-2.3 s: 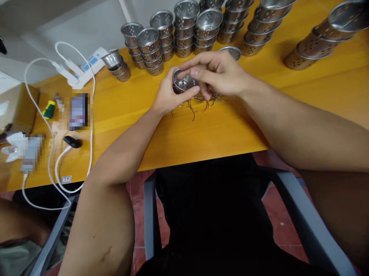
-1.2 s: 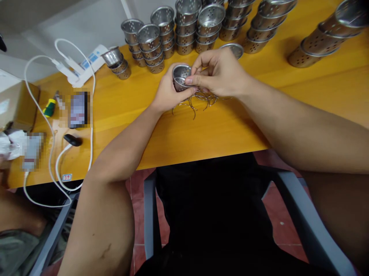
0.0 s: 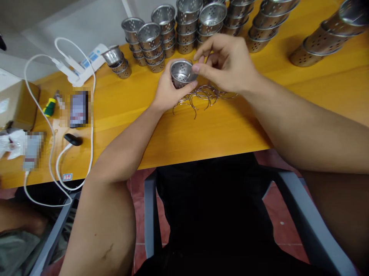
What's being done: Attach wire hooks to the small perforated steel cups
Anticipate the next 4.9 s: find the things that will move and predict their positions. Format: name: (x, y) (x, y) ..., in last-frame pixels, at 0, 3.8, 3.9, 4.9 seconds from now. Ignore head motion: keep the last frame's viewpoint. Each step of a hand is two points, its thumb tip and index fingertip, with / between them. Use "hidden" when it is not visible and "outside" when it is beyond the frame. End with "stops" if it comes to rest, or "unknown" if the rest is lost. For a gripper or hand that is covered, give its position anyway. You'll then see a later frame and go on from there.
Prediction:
small perforated steel cup: (182, 74) hidden hidden outside
left hand: (197, 85)/(186, 63) (182, 74)/(166, 52) (182, 75)/(167, 51) (185, 75)/(166, 42)

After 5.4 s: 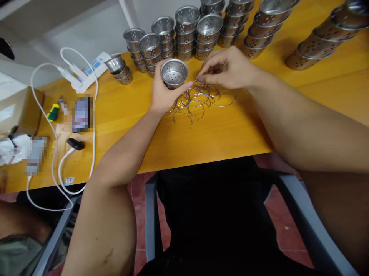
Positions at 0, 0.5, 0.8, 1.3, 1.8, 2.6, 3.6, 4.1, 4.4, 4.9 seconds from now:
small perforated steel cup: (174, 74) (176, 75) (174, 75) (176, 75) (178, 74) (181, 77) (183, 80) stops
curved wire hook: (193, 83) (195, 79) (201, 72) (205, 72) (206, 67) (200, 67) (193, 69) (191, 70) (190, 71) (190, 79)
left hand: (189, 86)/(172, 56) (188, 86)/(174, 59) (189, 86)/(171, 63) (188, 87)/(174, 62) (185, 86)/(175, 59) (191, 89)/(178, 62) (195, 94)/(181, 69) (195, 93)/(181, 70) (193, 90)/(181, 70) (189, 90)/(184, 72)
right hand: (197, 82)/(198, 81) (201, 83)/(199, 79) (207, 75)/(205, 70) (197, 61)/(204, 64) (196, 61)/(203, 59) (192, 62)/(192, 63) (184, 71)/(187, 73) (185, 70)/(187, 72) (183, 69)/(189, 73) (189, 81)/(192, 78)

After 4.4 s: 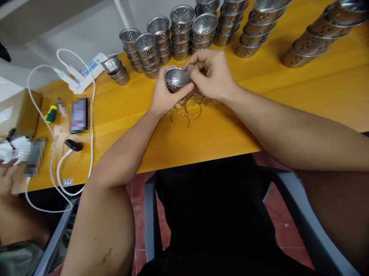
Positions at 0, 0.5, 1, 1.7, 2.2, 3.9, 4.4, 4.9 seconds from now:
small perforated steel cup: (177, 80) (175, 81) (178, 82) (172, 80) (178, 82) (299, 74) stops
curved wire hook: (186, 71) (185, 79) (185, 80) (181, 77) hidden hidden hidden hidden
left hand: (189, 90)/(177, 70) (185, 90)/(180, 72) (190, 92)/(181, 72) (188, 88)/(175, 66) (191, 92)/(178, 63) (186, 88)/(180, 70) (187, 88)/(182, 73) (186, 89)/(177, 62)
right hand: (179, 69)/(184, 72) (183, 81)/(188, 77) (175, 82)/(188, 79) (181, 77)/(184, 78) (176, 100)/(177, 73) (251, 7)/(261, 1) unknown

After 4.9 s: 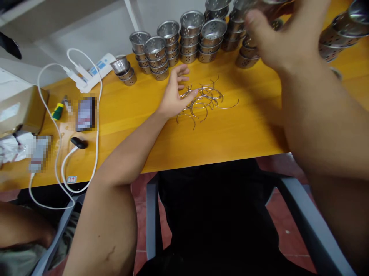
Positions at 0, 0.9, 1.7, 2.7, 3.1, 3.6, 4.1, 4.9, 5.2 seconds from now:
small perforated steel cup: hidden (179, 77) (180, 77) (182, 78) (183, 77) (186, 83) (190, 83) stops
curved wire hook: hidden hidden (196, 93) (209, 72) (206, 73) (197, 71) (195, 73) (194, 82) (193, 83)
left hand: (193, 91)/(185, 65) (189, 83)/(177, 66) (189, 84)/(177, 68) (192, 90)/(179, 67) (190, 89)/(179, 64) (196, 94)/(184, 70) (199, 100)/(189, 69) (196, 97)/(190, 76) (197, 96)/(190, 74)

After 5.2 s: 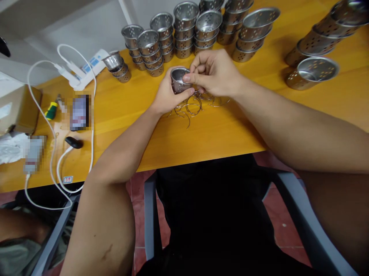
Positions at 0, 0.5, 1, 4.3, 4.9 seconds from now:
small perforated steel cup: (181, 81) (181, 81) (177, 78) (329, 54) (329, 54)
small perforated steel cup: (250, 44) (250, 44) (250, 44) (250, 44) (247, 36)
right hand: (178, 85)/(192, 77) (182, 76)/(188, 77) (183, 80)/(186, 82) unknown

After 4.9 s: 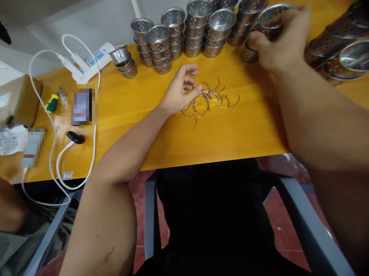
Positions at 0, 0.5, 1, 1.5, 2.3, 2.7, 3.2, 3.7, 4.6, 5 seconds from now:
small perforated steel cup: (273, 20) (255, 23) (229, 35) (226, 60) (230, 62) stops
small perforated steel cup: (262, 35) (249, 39) (194, 71) (191, 70) (189, 70) (189, 69) (190, 67) (189, 73) (190, 75) (193, 75)
curved wire hook: hidden hidden hidden hidden (209, 91) (205, 83) (212, 75) (223, 70) stops
left hand: (199, 86)/(196, 70) (201, 88)/(192, 58) (198, 85)/(189, 54) (196, 83)/(185, 52) (195, 79)/(183, 52) (197, 80)/(183, 53) (197, 78)/(184, 49) (199, 86)/(191, 54) (204, 88)/(190, 62) (202, 85)/(193, 60)
right hand: (249, 38)/(265, 27) (226, 43)/(236, 24) (211, 59)/(211, 52) (217, 74)/(217, 62) (209, 93)/(204, 91) (204, 87)/(206, 86) (211, 67)/(217, 65) (212, 65)/(219, 59) (212, 66)/(219, 62) (209, 69)/(216, 64)

